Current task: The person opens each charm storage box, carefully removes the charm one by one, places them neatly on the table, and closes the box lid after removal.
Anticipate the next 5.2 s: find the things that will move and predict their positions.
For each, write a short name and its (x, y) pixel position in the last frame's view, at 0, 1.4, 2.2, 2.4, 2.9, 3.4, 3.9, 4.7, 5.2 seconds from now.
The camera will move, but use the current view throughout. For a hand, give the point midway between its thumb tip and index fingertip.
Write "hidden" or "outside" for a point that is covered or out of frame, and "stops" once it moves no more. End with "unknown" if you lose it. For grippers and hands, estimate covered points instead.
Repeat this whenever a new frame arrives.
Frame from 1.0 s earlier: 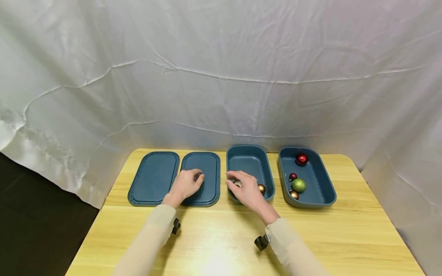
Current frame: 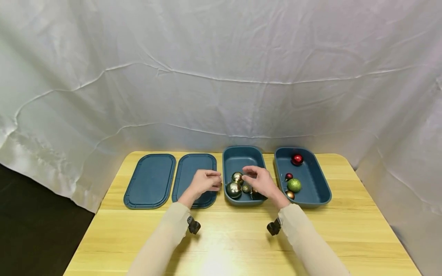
medium shiny gold ball ornament: (238, 178) (236, 176) (236, 174) (236, 174) (237, 175) (235, 179) (232, 187) (225, 203) (223, 216)
right hand: (244, 173) (239, 175) (239, 173) (239, 173) (239, 174) (237, 179) (234, 187) (228, 202) (225, 217)

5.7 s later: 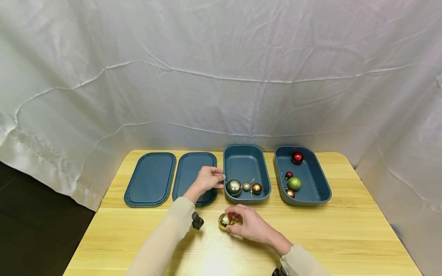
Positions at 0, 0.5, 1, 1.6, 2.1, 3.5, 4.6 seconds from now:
right hand: (226, 223) (226, 224) (227, 224) (228, 221) (236, 194) (238, 182) (238, 181)

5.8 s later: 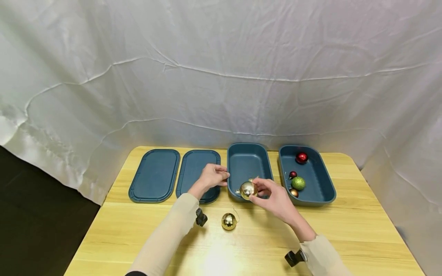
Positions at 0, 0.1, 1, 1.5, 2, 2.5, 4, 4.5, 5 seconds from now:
large shiny gold ball ornament: (248, 190) (248, 193) (251, 212) (252, 217) (253, 219) stops
right hand: (251, 190) (251, 192) (254, 212) (255, 217) (256, 220) stops

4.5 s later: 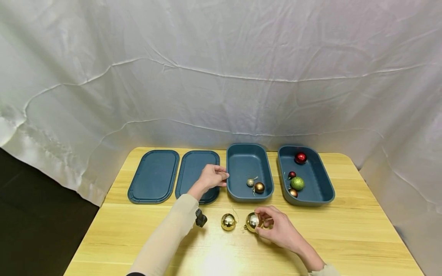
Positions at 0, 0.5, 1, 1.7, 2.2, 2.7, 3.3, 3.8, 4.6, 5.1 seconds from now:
right hand: (255, 222) (254, 221) (254, 220) (254, 221) (253, 221) (253, 222) (253, 222) (252, 222) (252, 219) (258, 189)

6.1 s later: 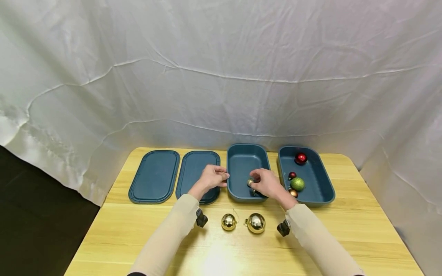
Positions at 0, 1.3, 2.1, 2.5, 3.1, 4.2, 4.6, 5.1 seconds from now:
small glittery gold ball ornament: (250, 182) (244, 181) (246, 177) (248, 179) (256, 189) (272, 211) (274, 218) (275, 221)
right hand: (251, 179) (245, 181) (246, 178) (249, 180) (257, 191) (273, 212) (275, 218) (277, 221)

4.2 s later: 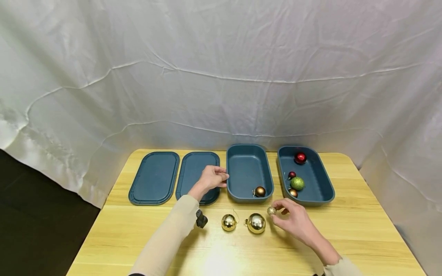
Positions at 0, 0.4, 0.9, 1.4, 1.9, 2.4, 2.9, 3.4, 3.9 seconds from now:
small glittery gold ball ornament: (271, 211) (274, 218) stops
right hand: (273, 212) (275, 218) (277, 221) (276, 221) (276, 221) (274, 203) (259, 185) (257, 183) (255, 187)

